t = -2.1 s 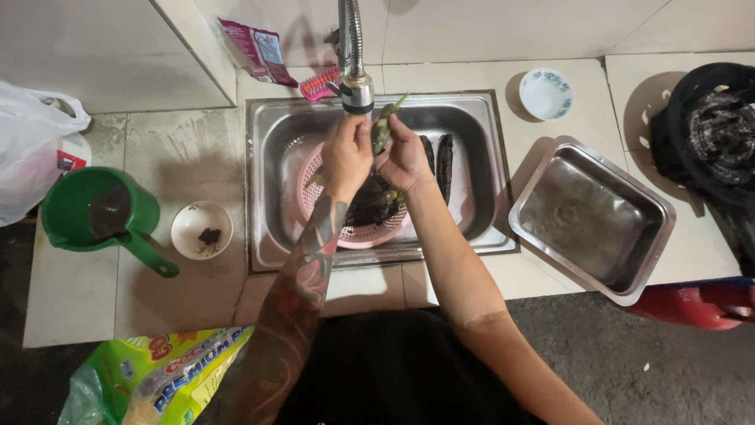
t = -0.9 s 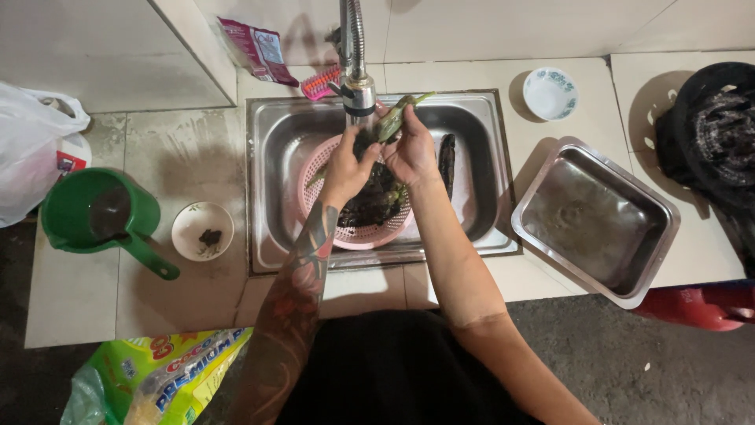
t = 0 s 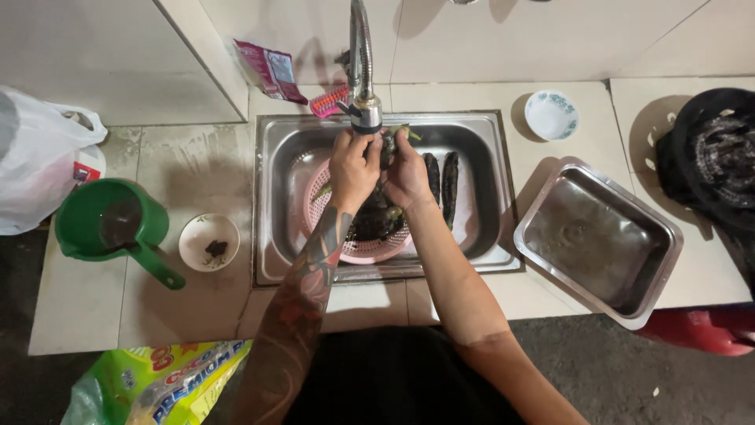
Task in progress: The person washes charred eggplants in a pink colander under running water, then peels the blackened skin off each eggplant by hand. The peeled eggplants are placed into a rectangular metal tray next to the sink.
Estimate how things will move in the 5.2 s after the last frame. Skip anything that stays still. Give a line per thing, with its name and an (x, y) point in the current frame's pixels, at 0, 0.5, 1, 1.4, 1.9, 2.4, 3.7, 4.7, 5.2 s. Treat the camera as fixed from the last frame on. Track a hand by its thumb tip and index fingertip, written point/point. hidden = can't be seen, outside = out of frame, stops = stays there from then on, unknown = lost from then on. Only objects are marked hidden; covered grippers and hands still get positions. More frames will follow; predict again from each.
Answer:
left hand: (381, 138)/(375, 138) (382, 146)/(379, 148) (343, 148)/(345, 139) (376, 148)/(373, 144) (363, 145)/(363, 142) (373, 149)/(373, 149) (374, 145)/(372, 145) (361, 146)/(362, 145) (364, 149)/(363, 150)
right hand: (401, 131)/(380, 131) (399, 131)/(379, 131) (417, 128)/(399, 128) (415, 131)/(399, 129) (420, 129)/(404, 128) (421, 128)/(405, 127) (414, 128)/(393, 127) (422, 130)/(408, 129) (427, 125)/(415, 130)

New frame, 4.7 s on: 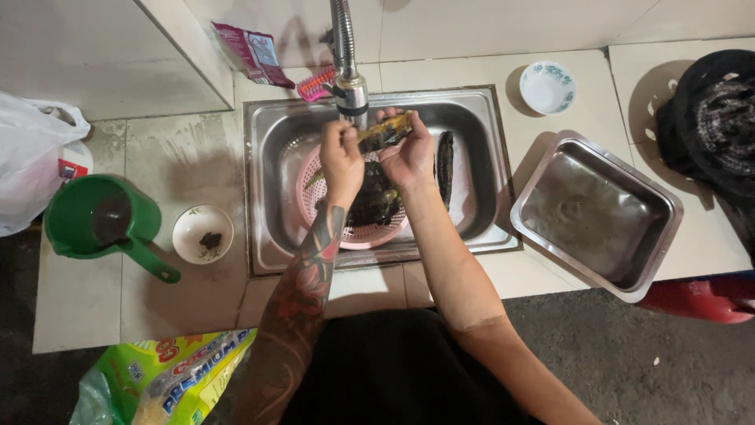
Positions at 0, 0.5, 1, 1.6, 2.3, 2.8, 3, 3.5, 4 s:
left hand: (350, 129)/(350, 128) (353, 132)/(351, 134) (365, 120)/(360, 120) (364, 121)/(368, 122) (360, 128)/(364, 129) (354, 115)/(365, 134) (376, 120)/(373, 125) (390, 120)/(385, 112) (377, 143)/(360, 125)
right hand: (412, 109)/(397, 109) (416, 104)/(404, 110) (387, 103)/(372, 109) (375, 101)/(356, 105) (401, 91)/(379, 130) (344, 140)/(355, 148) (347, 160)/(357, 157) (382, 111)/(368, 119) (395, 101)/(375, 105)

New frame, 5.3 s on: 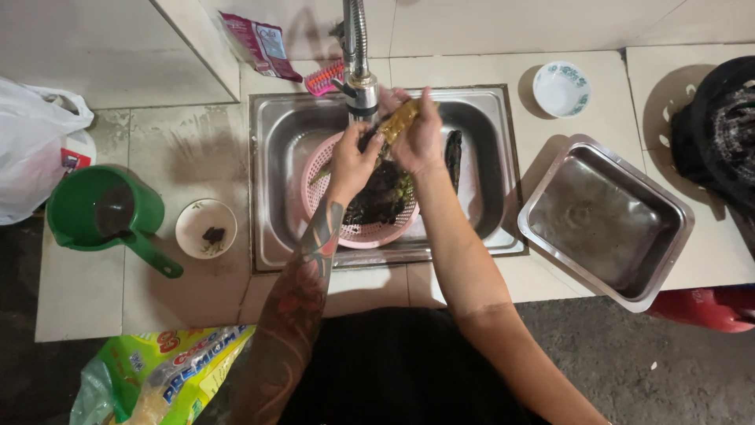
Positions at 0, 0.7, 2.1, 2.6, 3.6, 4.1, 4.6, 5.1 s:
left hand: (380, 136)/(374, 127) (357, 119)/(360, 126) (374, 122)/(373, 120) (365, 125)/(366, 122) (365, 127)/(366, 128) (372, 128)/(369, 128) (362, 125)/(363, 128) (371, 127)/(369, 124)
right hand: (427, 88)/(397, 93) (411, 105)/(390, 106) (418, 103)/(393, 102) (423, 98)/(396, 98) (421, 107)/(403, 106) (424, 103)/(406, 104) (427, 104)/(409, 103) (432, 106)/(413, 102)

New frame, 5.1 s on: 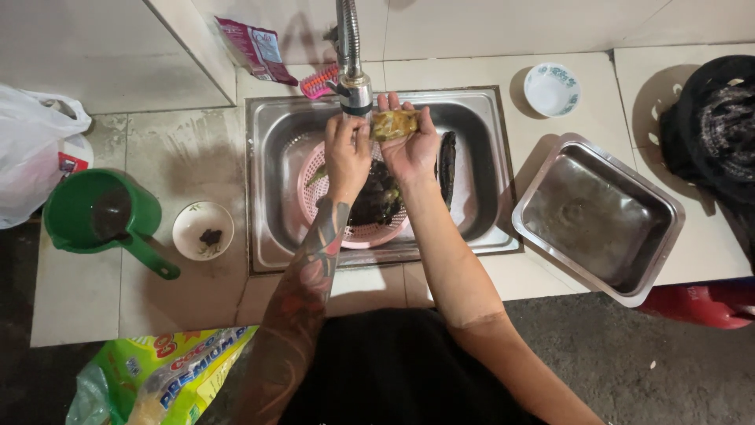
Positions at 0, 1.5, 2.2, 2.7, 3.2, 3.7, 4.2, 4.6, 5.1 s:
long roasted eggplant with green stem: (390, 124) (391, 129) (390, 129) (394, 129) (394, 125) (378, 141) (365, 148) (348, 143) (327, 135)
left hand: (366, 127)/(364, 124) (358, 125)/(358, 128) (341, 123)/(344, 124) (354, 129)/(360, 132) (346, 128)/(356, 137) (356, 133)/(361, 140) (364, 114)/(365, 122) (339, 111)/(350, 120) (338, 128)/(333, 134)
right hand: (426, 106)/(407, 102) (428, 108)/(409, 105) (430, 109)/(411, 106) (434, 110)/(414, 105) (435, 109)/(415, 105) (372, 121)/(369, 125) (353, 176)/(352, 164) (355, 167)/(353, 167) (320, 167)/(329, 128)

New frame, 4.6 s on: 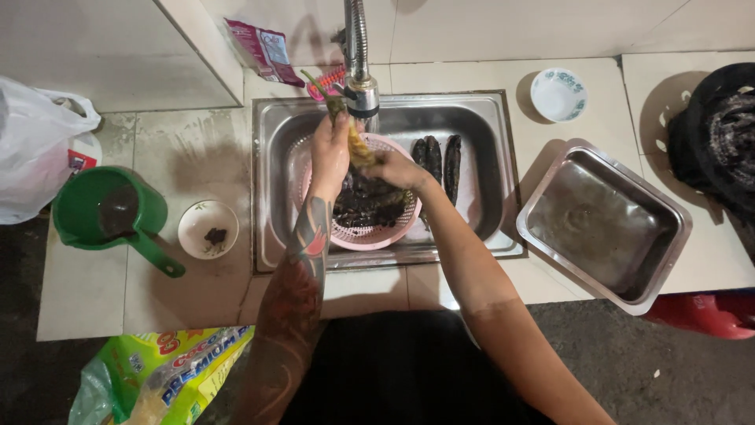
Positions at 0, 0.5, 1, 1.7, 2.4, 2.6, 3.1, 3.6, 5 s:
long roasted eggplant with green stem: (355, 144) (334, 136) (378, 151) (384, 134) (391, 133) (390, 130) (394, 125) (396, 126) (402, 124)
left hand: (347, 112)/(358, 121) (346, 129)/(340, 135) (387, 154)/(381, 137) (379, 150)/(369, 136) (358, 138)/(350, 145) (378, 141)/(372, 131) (334, 130)/(332, 126) (369, 135)/(371, 130) (405, 139)/(393, 142)
right hand: (361, 169)/(359, 168) (327, 168)/(336, 129) (370, 130)/(362, 131) (422, 104)/(394, 103) (423, 106)/(398, 104) (423, 107)/(396, 105) (438, 105)/(413, 101) (436, 106)/(412, 103) (422, 105)/(415, 103)

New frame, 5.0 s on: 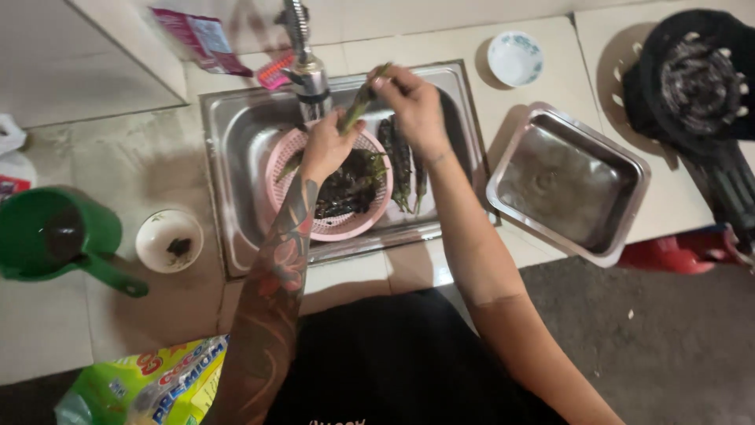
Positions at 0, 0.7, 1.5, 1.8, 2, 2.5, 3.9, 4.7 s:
long roasted eggplant with green stem: (359, 106) (570, 129) (568, 174) (562, 174) stops
left hand: (365, 121)/(354, 125) (360, 132)/(364, 144) (332, 112)/(336, 119) (390, 150)/(389, 143) (350, 137)/(341, 131) (294, 147)/(299, 138) (324, 191)/(322, 183) (351, 182)/(342, 167)
right hand: (375, 84)/(368, 83) (601, 92)/(595, 86) (605, 166)/(611, 160) (427, 127)/(420, 124) (366, 106)/(348, 113) (306, 105)/(301, 112) (422, 196)/(432, 187) (354, 183)/(360, 173)

